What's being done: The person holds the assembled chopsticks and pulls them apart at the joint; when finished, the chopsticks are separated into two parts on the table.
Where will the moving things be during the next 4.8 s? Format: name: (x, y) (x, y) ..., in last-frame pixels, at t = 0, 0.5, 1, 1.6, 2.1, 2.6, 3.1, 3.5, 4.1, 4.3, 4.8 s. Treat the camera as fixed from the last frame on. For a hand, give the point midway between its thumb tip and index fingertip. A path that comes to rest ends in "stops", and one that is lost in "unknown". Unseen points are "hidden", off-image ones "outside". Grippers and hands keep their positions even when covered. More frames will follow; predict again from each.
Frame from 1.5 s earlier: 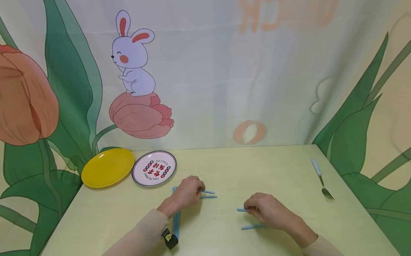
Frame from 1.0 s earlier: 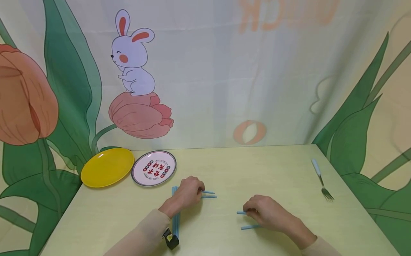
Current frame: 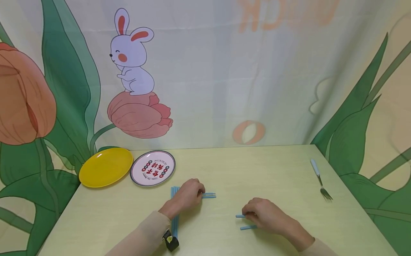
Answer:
left hand: (204, 188) (204, 189) (204, 189) (204, 190) (204, 190) (204, 190) (204, 190) (203, 189) (202, 191) (201, 191) (193, 198)

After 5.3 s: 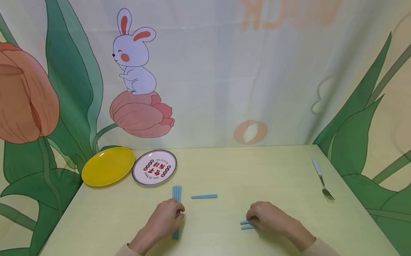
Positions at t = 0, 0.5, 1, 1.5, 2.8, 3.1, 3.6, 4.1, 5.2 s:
light blue chopstick half: (178, 229) (178, 229) (178, 223) (178, 223) (177, 221) (176, 220) (174, 218) (174, 214) (176, 211)
light blue chopstick half: (180, 197) (180, 197) (180, 198) (180, 198) (186, 198) (185, 198) (184, 197) (188, 193) (199, 196)

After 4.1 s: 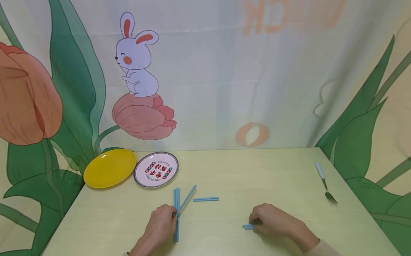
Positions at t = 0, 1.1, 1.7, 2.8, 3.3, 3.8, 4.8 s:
light blue chopstick half: (175, 216) (178, 214) (181, 214) (189, 211) (193, 211) (197, 211) (202, 211)
light blue chopstick half: (189, 195) (200, 199) (206, 203) (217, 207) (221, 207) (224, 209) (225, 210)
left hand: (180, 209) (182, 207) (184, 208) (192, 205) (196, 204) (198, 204) (202, 203)
right hand: (248, 220) (246, 212) (247, 207) (242, 199) (234, 198) (230, 198) (223, 201)

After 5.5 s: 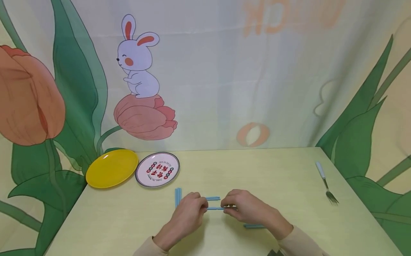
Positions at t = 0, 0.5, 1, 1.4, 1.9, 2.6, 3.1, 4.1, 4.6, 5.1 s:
light blue chopstick half: (205, 208) (207, 205) (179, 196) (179, 198) (184, 197) (188, 197) (191, 197) (195, 195) (197, 195) (199, 195)
light blue chopstick half: (229, 208) (229, 204) (251, 194) (250, 198) (252, 198) (252, 201) (253, 201) (254, 203) (255, 205) (256, 207)
left hand: (207, 201) (207, 199) (179, 190) (182, 193) (186, 192) (190, 193) (192, 192) (196, 190) (197, 191) (200, 189)
right hand: (222, 204) (223, 198) (243, 188) (241, 193) (242, 194) (243, 197) (243, 197) (245, 199) (245, 201) (246, 202)

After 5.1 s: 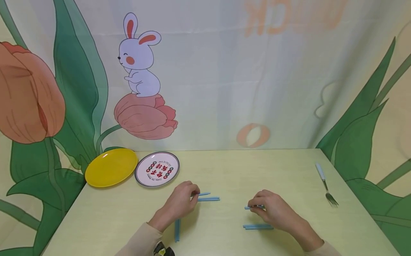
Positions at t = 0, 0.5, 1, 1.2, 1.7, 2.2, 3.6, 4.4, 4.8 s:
light blue chopstick half: (198, 195) (203, 194) (205, 194) (205, 194) (205, 195) stops
light blue chopstick half: (256, 208) (256, 209) (257, 212) (257, 213) (257, 214) (256, 215) (257, 216) stops
right hand: (246, 203) (247, 206) (247, 208) (247, 209) (247, 210) (247, 211) stops

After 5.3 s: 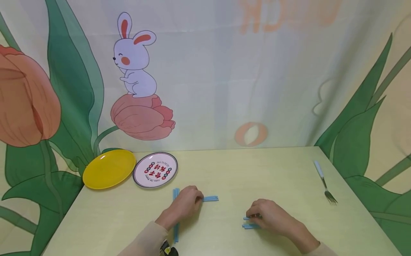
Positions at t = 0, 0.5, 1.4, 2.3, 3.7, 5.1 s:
left hand: (203, 193) (202, 197) (198, 201) (192, 207) (190, 211) (183, 210)

